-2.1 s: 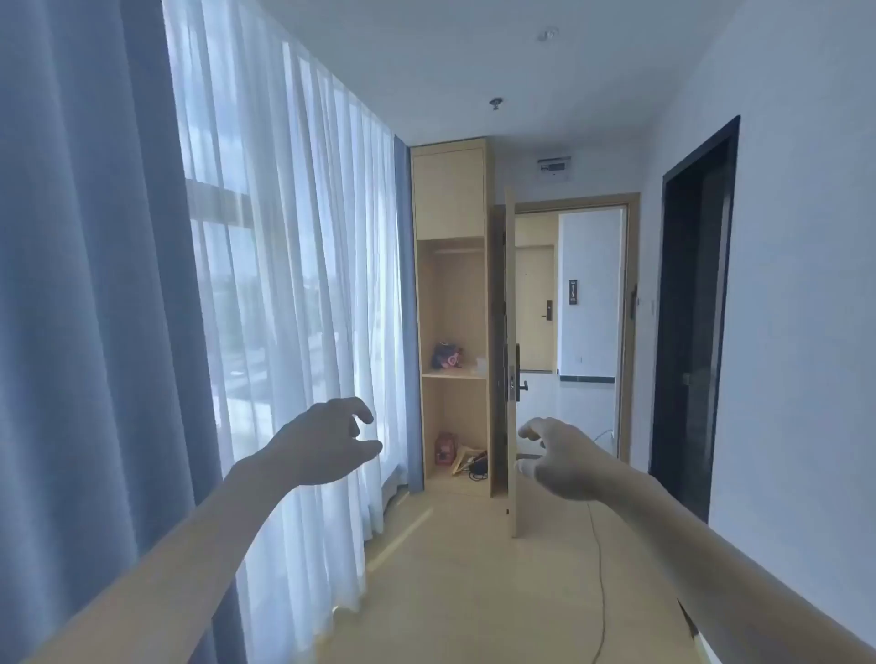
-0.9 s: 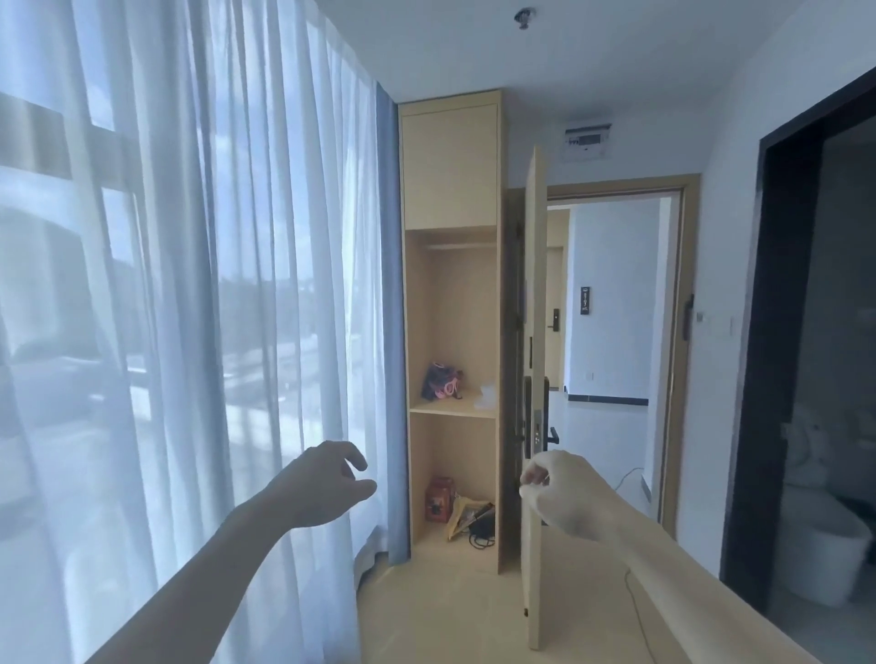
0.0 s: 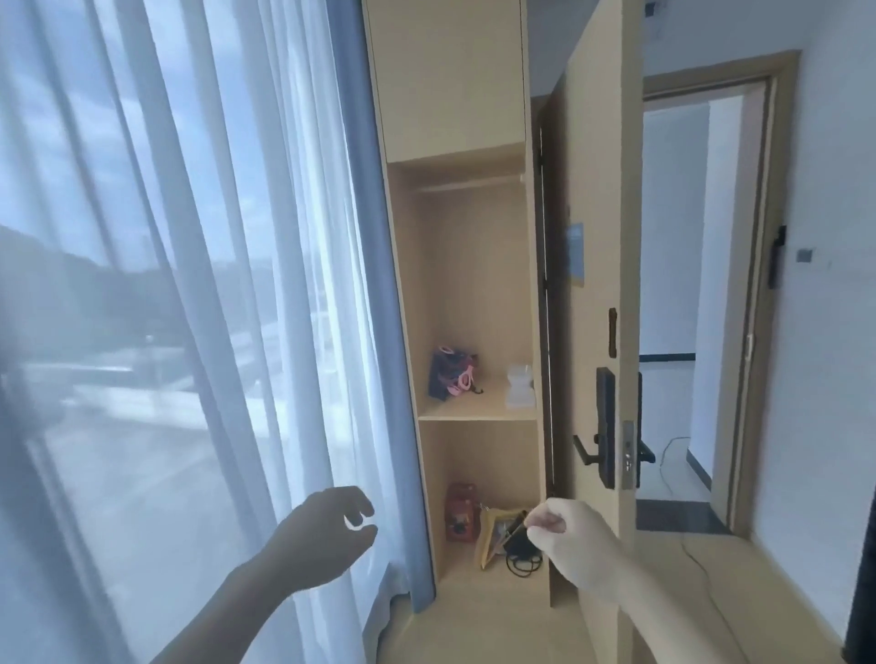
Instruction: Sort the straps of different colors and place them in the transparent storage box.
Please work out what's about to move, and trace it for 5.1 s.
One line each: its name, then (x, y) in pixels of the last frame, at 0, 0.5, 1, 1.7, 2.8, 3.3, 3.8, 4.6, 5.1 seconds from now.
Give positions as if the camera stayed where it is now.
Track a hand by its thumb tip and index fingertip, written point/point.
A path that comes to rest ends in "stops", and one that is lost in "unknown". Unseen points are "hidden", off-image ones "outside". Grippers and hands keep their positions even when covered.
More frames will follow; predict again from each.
blue striped strap: hidden hidden hidden (456, 358) (456, 358) (456, 358) (458, 358) (474, 326) (484, 304)
purple striped strap: hidden hidden hidden (445, 386) (445, 386) (448, 402) (448, 405) (447, 401) (447, 380)
left hand: (373, 523)/(376, 515) (400, 422)/(403, 413) (409, 363)/(413, 362) (446, 362)/(450, 362) (451, 382)/(448, 376) (445, 394)/(446, 388) (442, 385)/(443, 388) (437, 385)/(438, 389) (444, 355)/(448, 357)
right hand: (531, 528)/(522, 528) (489, 423)/(484, 415) (469, 375)/(466, 372) (490, 361)/(488, 362) (468, 376)/(467, 375) (463, 371)/(460, 367) (460, 362)/(459, 360) unknown

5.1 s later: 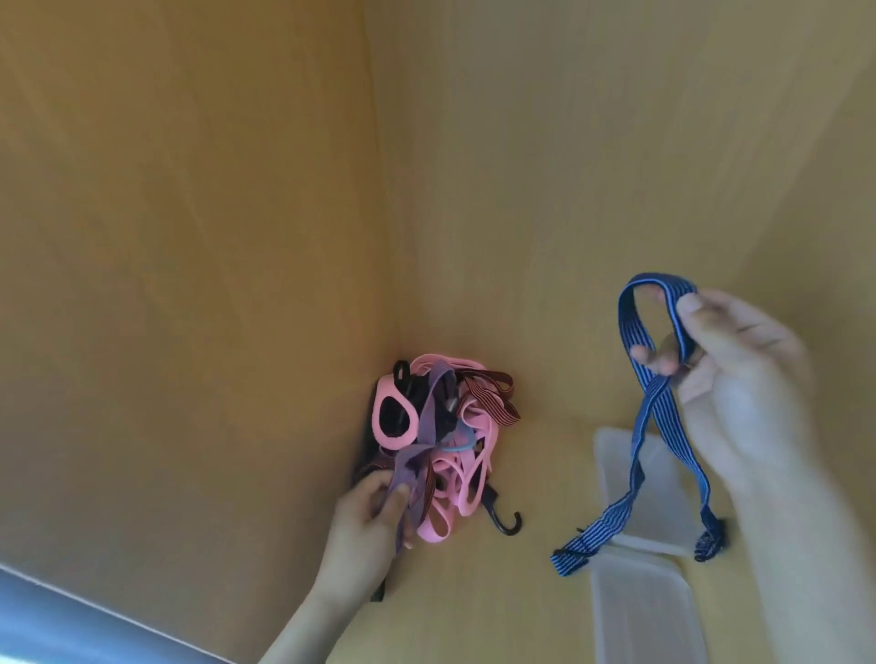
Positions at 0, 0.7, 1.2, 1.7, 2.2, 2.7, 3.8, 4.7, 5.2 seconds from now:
blue striped strap: (654, 390) (567, 516) (550, 566) (550, 566) (549, 569) (534, 463) (510, 470) (528, 542) (581, 536)
purple striped strap: (420, 445) (406, 387) (478, 324) (568, 300) (617, 371) (642, 409) (553, 435) (521, 478) (566, 403)
left hand: (401, 487)/(414, 505) (410, 345)/(432, 357) (503, 276)/(525, 294) (460, 486)/(483, 474) (518, 606)/(514, 561) (502, 470)/(515, 475) (512, 436)/(525, 416) (491, 522)/(502, 533) (478, 460)/(468, 474)
right hand: (679, 304)/(669, 307) (524, 435)/(521, 432) (465, 347)/(458, 359) (574, 284)/(574, 303) (636, 368)/(625, 380) (642, 399)/(647, 401) (521, 458)/(535, 437) (498, 471)/(492, 457) (576, 470)/(562, 459)

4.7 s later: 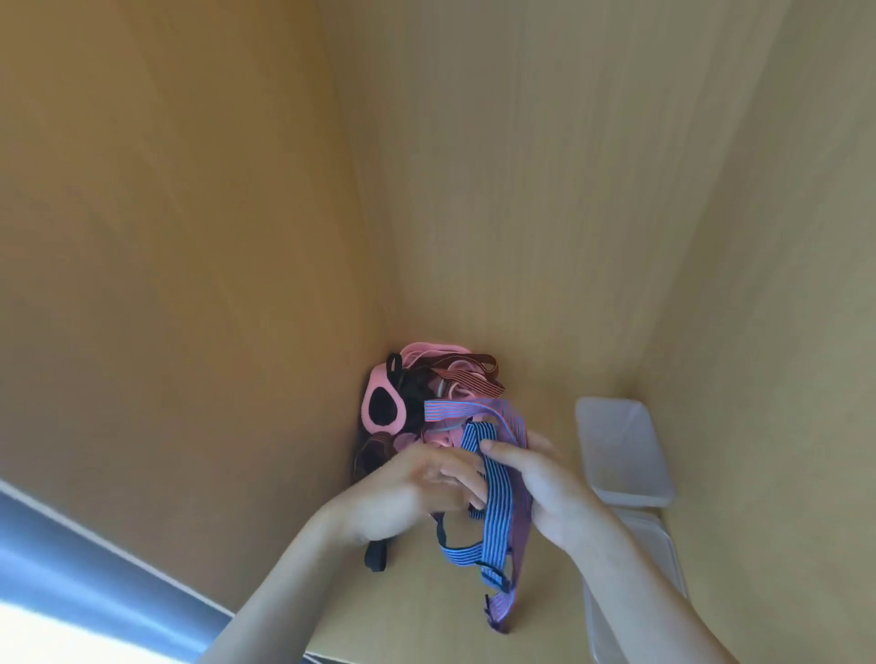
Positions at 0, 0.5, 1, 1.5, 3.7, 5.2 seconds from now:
blue striped strap: (490, 500) (540, 486) (470, 423) (464, 380) (432, 454) (507, 564)
purple striped strap: (509, 459) (538, 385) (585, 408) (516, 441) (418, 519) (506, 625)
left hand: (468, 494)/(481, 504) (460, 441)/(452, 456) (441, 370)/(467, 355) (450, 329)/(505, 353) (399, 440)/(423, 440) (480, 631)/(491, 536)
right hand: (476, 447)/(469, 435) (539, 434)/(525, 424) (572, 381)/(553, 393) (512, 447)/(514, 450) (504, 557)/(502, 566) (540, 527)/(551, 500)

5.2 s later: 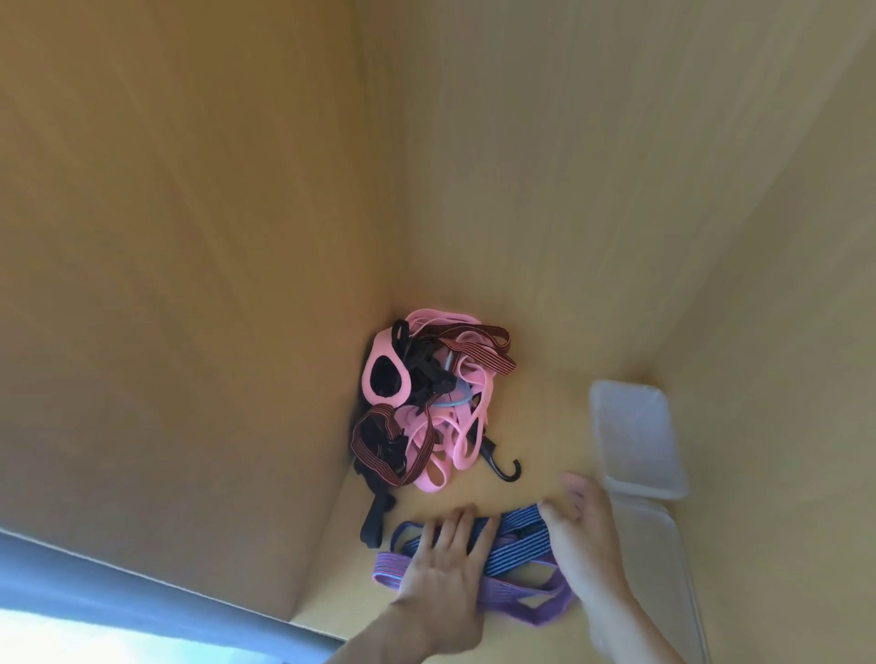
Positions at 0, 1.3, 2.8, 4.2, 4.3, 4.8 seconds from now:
blue striped strap: (506, 538) (483, 547) stops
purple striped strap: (500, 593) (476, 591) stops
red and black striped straps: (472, 346) (476, 307) (583, 207) (609, 135) (621, 126) (643, 49)
left hand: (474, 597)/(490, 508) (416, 494)/(407, 448) (497, 192)/(511, 191) (616, 19)/(617, 27) (598, 55)/(592, 54) (521, 241)/(502, 251)
right hand: (541, 504)/(553, 478) (487, 243)/(487, 246) (722, 124)/(702, 140) (586, 74)/(584, 88) (620, 27)/(616, 64) outside

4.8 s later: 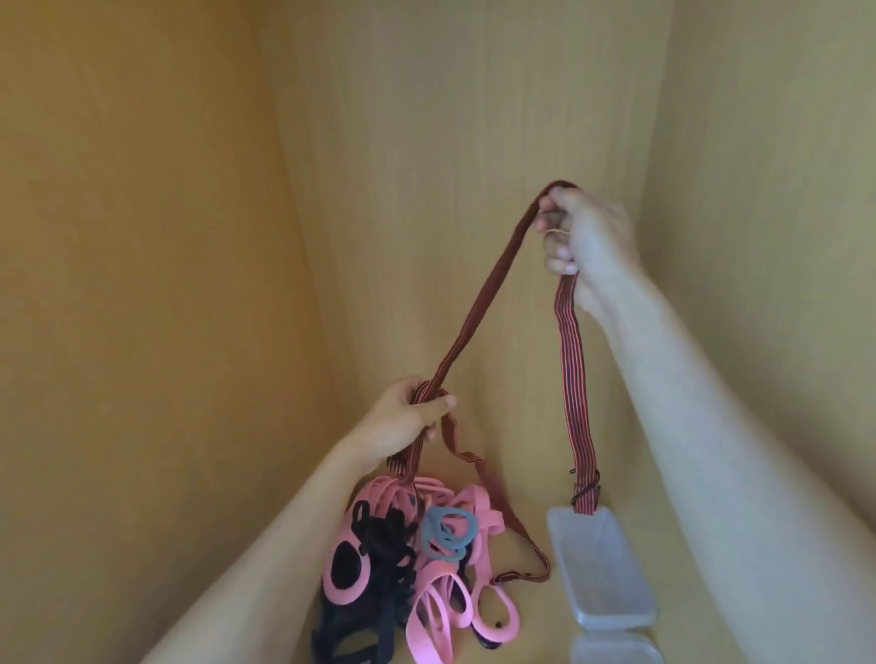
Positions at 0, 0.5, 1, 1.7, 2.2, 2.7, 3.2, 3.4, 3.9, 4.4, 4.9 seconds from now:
red and black striped straps: (500, 281) (466, 315) (480, 304) (450, 330) (476, 346) (483, 357) (485, 349) (490, 365) (502, 383) (476, 388) (450, 333)
black cord with hook: (359, 616) (384, 577) (455, 543) (377, 524) (393, 529) (415, 541) (427, 540) (420, 517) (354, 626) outside outside
left hand: (455, 398)/(443, 407) (452, 318)/(427, 353) (491, 259)/(470, 301) (450, 272)/(421, 322) (426, 288)/(439, 332) (345, 374)/(350, 367) (412, 421)/(406, 428) (393, 410)/(401, 419) (343, 532)/(352, 548) (430, 389)/(440, 348) (331, 353)/(349, 343)
right hand: (554, 197)/(546, 211) (528, 365)/(522, 353) (462, 293)/(443, 270) (484, 294)/(463, 284) (416, 309)/(441, 341) (414, 327)/(436, 345) (425, 305)/(439, 323) (428, 323)/(447, 342) (434, 322)/(446, 344) (399, 362)/(417, 376) (478, 354)/(487, 357)

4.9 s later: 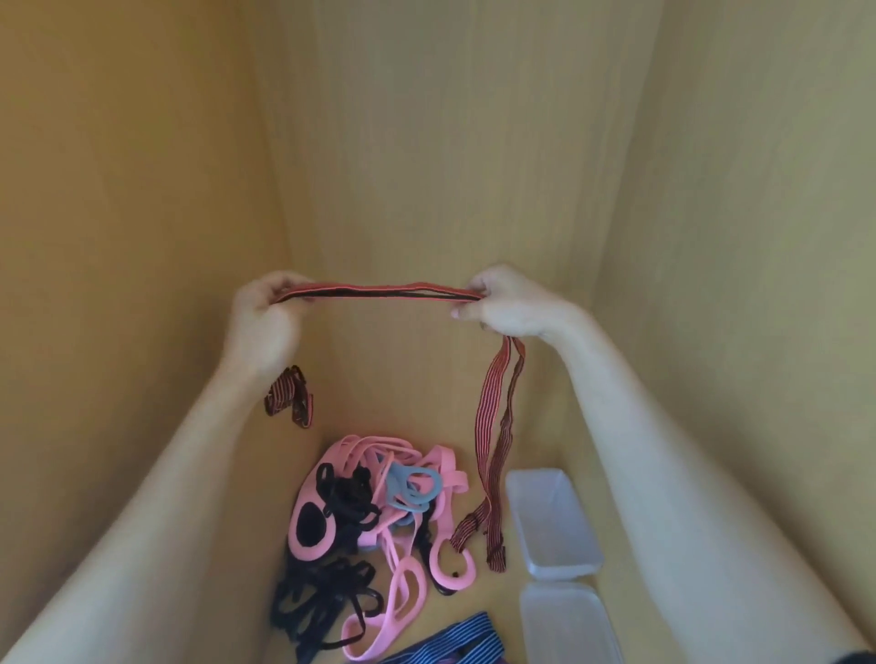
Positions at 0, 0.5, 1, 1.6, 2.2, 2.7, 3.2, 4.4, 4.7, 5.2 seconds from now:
red and black striped straps: (424, 292) (432, 219) (433, 310) (394, 320) (399, 442) (439, 521) (439, 517) outside outside outside
left hand: (302, 304)/(320, 294) (399, 370)/(387, 373) (454, 389)/(447, 394) (373, 342)/(376, 341) (385, 389)/(381, 399) (453, 450)/(474, 457) (471, 560)/(463, 550) outside/(421, 656) outside/(416, 660) outside/(414, 639)
right hand: (451, 314)/(460, 318) (438, 234)/(443, 206) (437, 176)/(414, 136) (511, 302)/(497, 275) (432, 501)/(439, 454) (410, 437)/(404, 441) (441, 412)/(432, 443) outside/(469, 649) (425, 659)/(436, 654) (396, 600)/(397, 588)

